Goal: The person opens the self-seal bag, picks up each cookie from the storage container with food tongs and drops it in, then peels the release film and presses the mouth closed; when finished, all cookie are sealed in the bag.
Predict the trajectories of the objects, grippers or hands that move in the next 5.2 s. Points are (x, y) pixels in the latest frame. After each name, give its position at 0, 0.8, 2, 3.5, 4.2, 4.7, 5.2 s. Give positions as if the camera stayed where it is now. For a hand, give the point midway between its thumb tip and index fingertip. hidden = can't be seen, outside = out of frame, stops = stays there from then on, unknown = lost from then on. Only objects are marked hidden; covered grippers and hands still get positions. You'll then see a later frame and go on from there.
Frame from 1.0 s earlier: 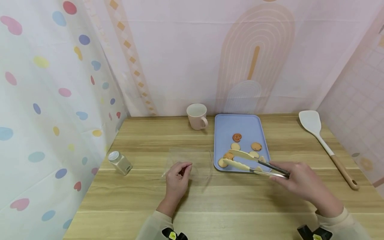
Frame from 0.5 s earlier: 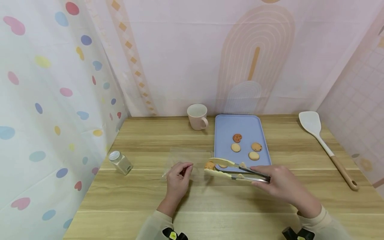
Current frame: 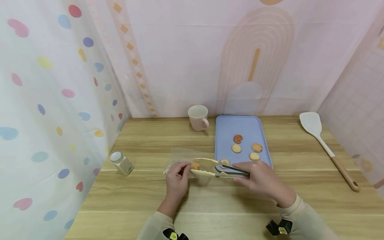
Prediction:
metal tongs with cream tips: (221, 169) (219, 168) (211, 171) (208, 172) (202, 170) (209, 171) (215, 173)
golden-brown cookie: (195, 166) (194, 164) (182, 164) (179, 166) stops
left hand: (182, 164) (181, 165) (182, 166) (187, 167) (188, 168) (186, 167) (173, 169)
right hand: (224, 172) (220, 170) (211, 173) (209, 173) (203, 171) (210, 173) (216, 175)

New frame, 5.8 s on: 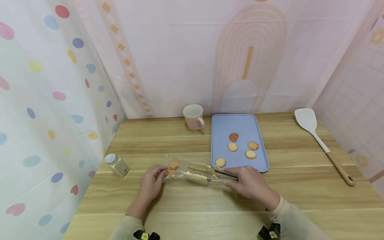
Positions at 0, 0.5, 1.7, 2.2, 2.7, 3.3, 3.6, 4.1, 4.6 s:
metal tongs with cream tips: (212, 173) (212, 172) (213, 173) (214, 171) (212, 173) (213, 175) (222, 177) (247, 166) (245, 162)
golden-brown cookie: (174, 165) (174, 163) (177, 157) (173, 160) hidden hidden hidden (172, 159) (172, 159)
left hand: (159, 169) (155, 177) (161, 171) (153, 178) (176, 169) stops
right hand: (215, 176) (215, 175) (215, 175) (217, 173) (214, 176) (215, 178) (224, 181) (250, 169) (248, 165)

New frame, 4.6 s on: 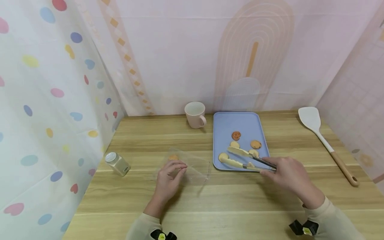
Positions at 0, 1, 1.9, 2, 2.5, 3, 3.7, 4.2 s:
metal tongs with cream tips: (248, 161) (245, 160) (245, 160) (245, 160) (238, 175) (214, 175) (199, 171) (203, 173)
pale round cookie: (223, 157) (224, 152) (224, 152) (222, 152) (208, 167) (190, 170) hidden hidden
right hand: (251, 164) (245, 164) (247, 165) (247, 166) (241, 180) (216, 177) (198, 173) (204, 176)

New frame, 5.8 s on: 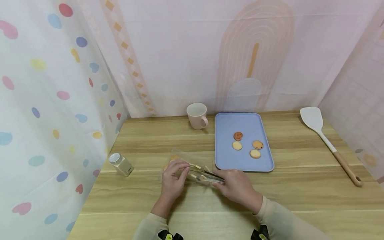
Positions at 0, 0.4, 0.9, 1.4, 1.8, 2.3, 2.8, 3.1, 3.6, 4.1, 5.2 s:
metal tongs with cream tips: (201, 174) (198, 174) (219, 180) (256, 169) (259, 158) (253, 159) (253, 159) (252, 158) (254, 158) (256, 161) (252, 167)
pale round cookie: (237, 145) (237, 145) (237, 145) (237, 145) (237, 145) (233, 148) (233, 149) (232, 149) (233, 149) (234, 150) (225, 154)
right hand: (203, 177) (199, 178) (222, 182) (257, 174) (260, 163) (255, 163) (255, 162) (254, 162) (255, 162) (258, 166) (253, 172)

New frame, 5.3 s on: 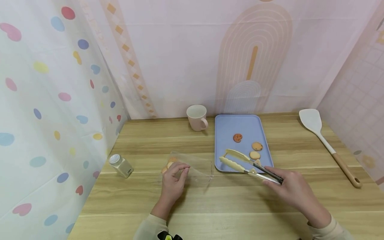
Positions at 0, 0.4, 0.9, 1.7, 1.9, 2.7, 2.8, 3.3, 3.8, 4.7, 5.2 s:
metal tongs with cream tips: (251, 168) (237, 178) (225, 176) (221, 175) (212, 174) (216, 178) (216, 178) (211, 176) (199, 173) (200, 175) (197, 175)
pale round cookie: (225, 155) (207, 167) (197, 168) (196, 171) (186, 171) (194, 175) (194, 175) (189, 174) hidden hidden (162, 177)
right hand: (253, 174) (241, 182) (229, 179) (225, 177) (217, 176) (220, 178) (220, 179) (213, 179) (199, 174) (203, 175) (198, 175)

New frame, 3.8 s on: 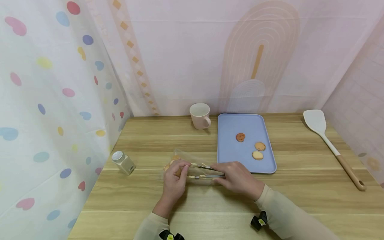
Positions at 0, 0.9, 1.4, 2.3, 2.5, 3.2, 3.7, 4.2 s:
metal tongs with cream tips: (201, 172) (202, 174) (199, 173) (269, 171) (276, 170) (267, 168) stops
pale round cookie: (258, 155) (258, 155) (258, 155) (258, 155) (258, 155) (249, 153) (243, 152) (243, 152)
right hand: (202, 173) (205, 174) (200, 174) (271, 177) (279, 175) (269, 172) (270, 167) (271, 168)

